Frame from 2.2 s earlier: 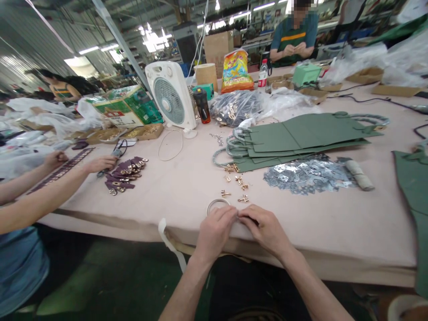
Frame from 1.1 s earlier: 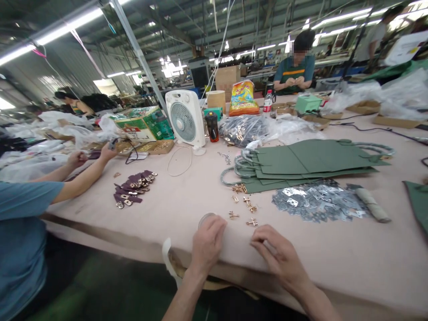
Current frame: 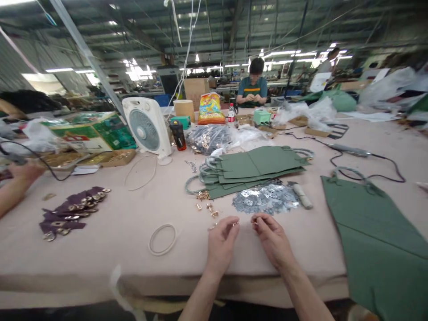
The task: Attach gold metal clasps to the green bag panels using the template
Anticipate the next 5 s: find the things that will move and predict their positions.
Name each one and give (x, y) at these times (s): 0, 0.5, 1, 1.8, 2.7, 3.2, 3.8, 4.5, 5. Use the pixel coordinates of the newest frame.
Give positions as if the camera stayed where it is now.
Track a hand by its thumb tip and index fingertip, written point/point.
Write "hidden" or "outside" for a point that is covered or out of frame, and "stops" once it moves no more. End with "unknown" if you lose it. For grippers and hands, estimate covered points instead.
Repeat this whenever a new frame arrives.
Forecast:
gold metal clasp: (237, 225) (260, 224) (258, 226) (256, 225) (255, 224) (262, 227) (267, 227) (268, 235) (270, 237)
left hand: (238, 227)/(238, 222) (257, 229)/(262, 225) (256, 228)/(261, 226) (254, 229)/(258, 227) (253, 227)/(254, 218) unknown
right hand: (259, 222)/(256, 220) (264, 225)/(262, 228) unknown

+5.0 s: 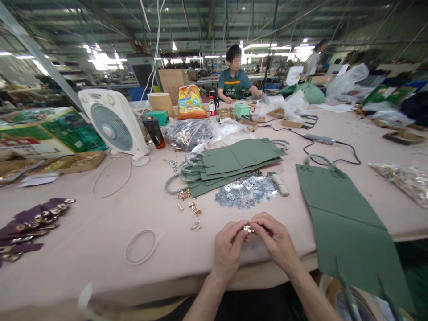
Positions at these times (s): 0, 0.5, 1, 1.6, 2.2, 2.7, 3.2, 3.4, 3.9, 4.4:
gold metal clasp: (248, 228) (226, 218) (220, 225) (204, 227) (199, 231) (343, 203) (362, 209) (371, 214) (336, 199) (275, 205)
green bag panel with handles: (342, 225) (342, 225) (342, 225) (342, 225) (342, 225) (342, 225) (366, 214) (371, 215) (319, 236) (270, 249)
left hand: (246, 231)/(250, 223) (221, 220)/(224, 214) (213, 227)/(220, 219) (196, 233)/(206, 223) (198, 226)/(205, 229) (252, 219)/(244, 210) (339, 200)/(323, 193) (346, 205)/(334, 194) (296, 252)/(278, 224) (262, 278)/(246, 249)
right hand: (253, 225)/(250, 230) (239, 230)/(238, 219) (225, 229)/(224, 225) (209, 233)/(206, 229) (208, 245)/(195, 239) (352, 204)/(339, 204) (375, 213)/(364, 212) (385, 218)/(371, 216) (347, 201)/(334, 200) (281, 203)/(275, 206)

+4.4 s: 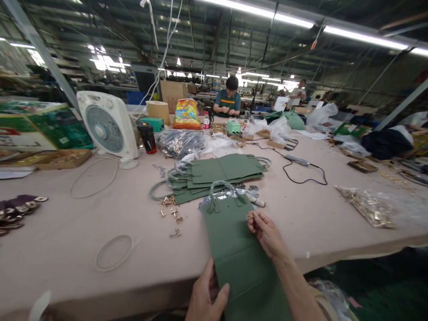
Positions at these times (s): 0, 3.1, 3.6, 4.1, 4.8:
gold metal clasp: (250, 216) (233, 204) (232, 204) (232, 205) hidden
green bag panel with handles: (239, 254) (222, 217) (227, 221) (236, 230) (235, 229)
left hand: (231, 283)/(221, 258) (221, 213)/(222, 209) (223, 214)/(224, 209) stops
right hand: (255, 213)/(251, 217) (238, 209)/(231, 201) (239, 211)/(229, 203) (237, 211)/(229, 203) (238, 217)/(229, 203)

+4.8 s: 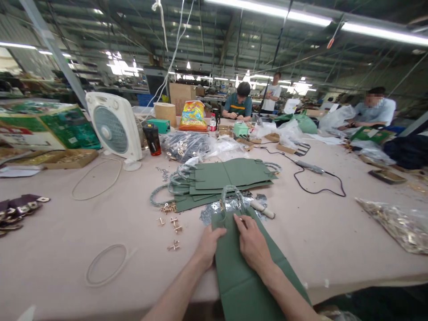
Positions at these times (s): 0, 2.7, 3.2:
gold metal clasp: (161, 221) hidden (249, 221)
green bag panel with handles: (243, 272) (275, 282) (261, 274)
left hand: (229, 230)/(229, 223) (234, 220)/(245, 224) (232, 221)/(240, 221)
right hand: (244, 231)/(234, 214) (157, 224)/(159, 223) (246, 225)/(248, 219)

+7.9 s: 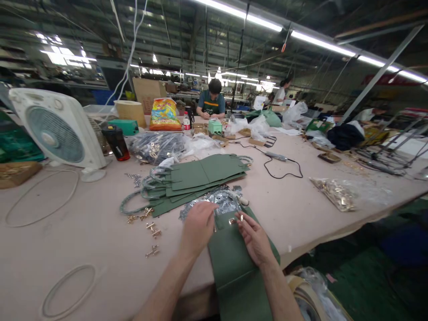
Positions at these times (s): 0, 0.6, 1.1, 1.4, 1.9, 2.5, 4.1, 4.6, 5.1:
gold metal clasp: (240, 218) (255, 212) (253, 211) (251, 211) (254, 211) (259, 210) hidden hidden hidden
green bag panel with handles: (239, 267) (241, 267) (241, 268) (240, 264) (241, 267) (243, 268) hidden outside outside
left hand: (212, 213)/(219, 206) (242, 212)/(246, 210) (262, 211)/(261, 203) (250, 204)/(246, 204) (247, 209)/(239, 212) (251, 207)/(245, 210) unknown
right hand: (242, 221)/(240, 213) (261, 214)/(255, 211) (248, 219)/(242, 217) (255, 213)/(251, 213) (256, 214)/(254, 212) (262, 213)/(259, 211) unknown

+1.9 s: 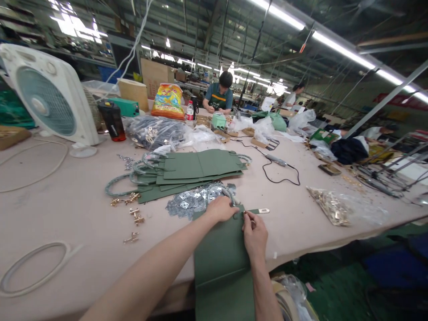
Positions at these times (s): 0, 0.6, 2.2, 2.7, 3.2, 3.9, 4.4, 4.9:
green bag panel with handles: (223, 267) (224, 269) hidden outside outside outside (180, 294) (242, 289)

